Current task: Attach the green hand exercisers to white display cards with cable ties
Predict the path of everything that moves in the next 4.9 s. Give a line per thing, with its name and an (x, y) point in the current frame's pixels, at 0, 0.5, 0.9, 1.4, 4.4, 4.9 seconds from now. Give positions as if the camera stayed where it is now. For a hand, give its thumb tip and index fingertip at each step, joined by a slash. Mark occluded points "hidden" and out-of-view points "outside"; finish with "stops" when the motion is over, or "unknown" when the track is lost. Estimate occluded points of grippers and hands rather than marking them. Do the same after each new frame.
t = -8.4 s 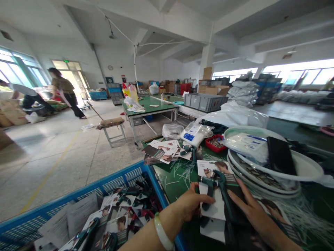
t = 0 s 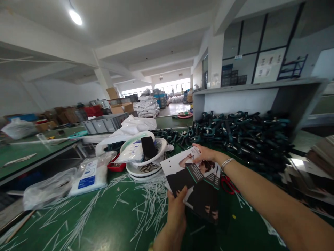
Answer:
stack of printed display cards: (186, 176) (199, 186) (200, 183) (202, 185) (199, 182) (199, 177)
left hand: (186, 187)/(176, 179) (178, 166)/(176, 168) (193, 174)/(194, 173) (197, 182)/(186, 171) (189, 180)/(182, 173) (189, 179)/(183, 173)
right hand: (193, 163)/(191, 146) (215, 165)/(220, 161) (203, 172)/(203, 166) (213, 177)/(210, 171) (216, 141)/(218, 140) (258, 133)/(270, 137)

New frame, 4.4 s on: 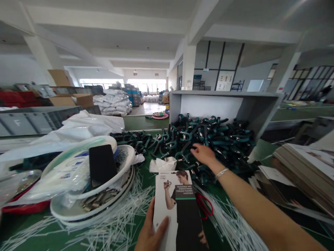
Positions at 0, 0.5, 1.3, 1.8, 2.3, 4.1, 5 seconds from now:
stack of printed display cards: (177, 211) (175, 199) (180, 209) (197, 238) outside outside outside
red-handled scissors: (204, 204) (204, 204) (204, 204) (204, 204) (214, 212) outside outside
left hand: (165, 214)/(154, 197) (164, 213)/(155, 197) (164, 215)/(154, 197) (168, 232)/(155, 209) (166, 222)/(161, 198) (168, 218)/(159, 192) (162, 205)/(151, 191)
right hand: (195, 148)/(197, 146) (234, 140)/(242, 142) (210, 148)/(217, 150) (196, 162)/(199, 157) (227, 227)/(222, 217) (211, 199)/(205, 196) (198, 229)/(197, 228)

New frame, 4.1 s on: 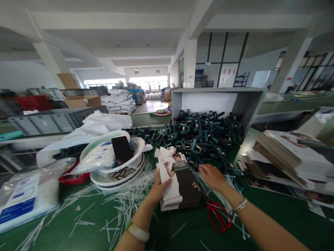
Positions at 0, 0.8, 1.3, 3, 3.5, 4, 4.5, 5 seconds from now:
stack of printed display cards: (177, 183) (177, 195) stops
white and black display card: (176, 176) (174, 174) hidden (188, 187) (166, 184) (158, 184) (170, 187) (182, 183)
left hand: (172, 179)/(165, 167) (167, 171)/(160, 165) unknown
right hand: (202, 170)/(199, 170) (189, 179)/(190, 182) (185, 179)/(188, 182) unknown

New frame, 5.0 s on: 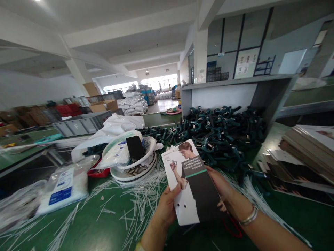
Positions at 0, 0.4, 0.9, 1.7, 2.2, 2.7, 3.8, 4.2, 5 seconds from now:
white and black display card: (191, 181) (187, 180) (189, 181) (186, 180) (186, 180) (179, 176) (184, 177) (183, 171) (189, 163)
white cable tie: hidden hidden hidden hidden (190, 184) (184, 174) (191, 175) hidden hidden
white cable tie: hidden hidden hidden hidden (218, 196) (201, 175) (198, 179) (180, 183) (192, 177)
left hand: (181, 185)/(183, 182) (181, 184)/(181, 180) (181, 183)/(181, 179) (177, 186)/(172, 173) (178, 187)/(174, 182) (176, 183)/(171, 179) (182, 193)/(183, 188) (180, 185)/(181, 181) (194, 174)/(195, 180)

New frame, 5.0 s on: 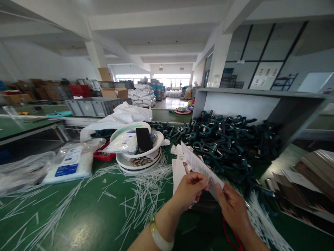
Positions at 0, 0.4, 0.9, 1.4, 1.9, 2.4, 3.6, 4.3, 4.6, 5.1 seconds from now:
white and black display card: (201, 166) (194, 172) (193, 177) (195, 178) (192, 182) stops
white cable tie: (205, 181) (201, 179) (180, 181) (178, 182) (179, 184) (179, 181) (190, 170) (189, 170) (190, 169) (193, 166)
green hand exerciser: hidden hidden hidden (248, 156) (191, 163) (190, 179) (193, 180) stops
left hand: (210, 178)/(207, 184) (199, 176)/(191, 176) (186, 180)/(185, 181) (184, 187)/(179, 171) (184, 188)/(179, 173) (179, 179)/(178, 169) (191, 169)/(195, 169) (190, 170)/(196, 168) (192, 170)/(195, 169) (194, 168)/(196, 169)
right hand: (215, 185)/(208, 179) (210, 193)/(203, 182) (204, 184)/(202, 178) (243, 158)/(243, 157) (192, 164)/(187, 165) (192, 174)/(187, 175) (192, 172)/(193, 177) (191, 172)/(195, 177) (191, 173)/(196, 177) (193, 171)/(191, 173)

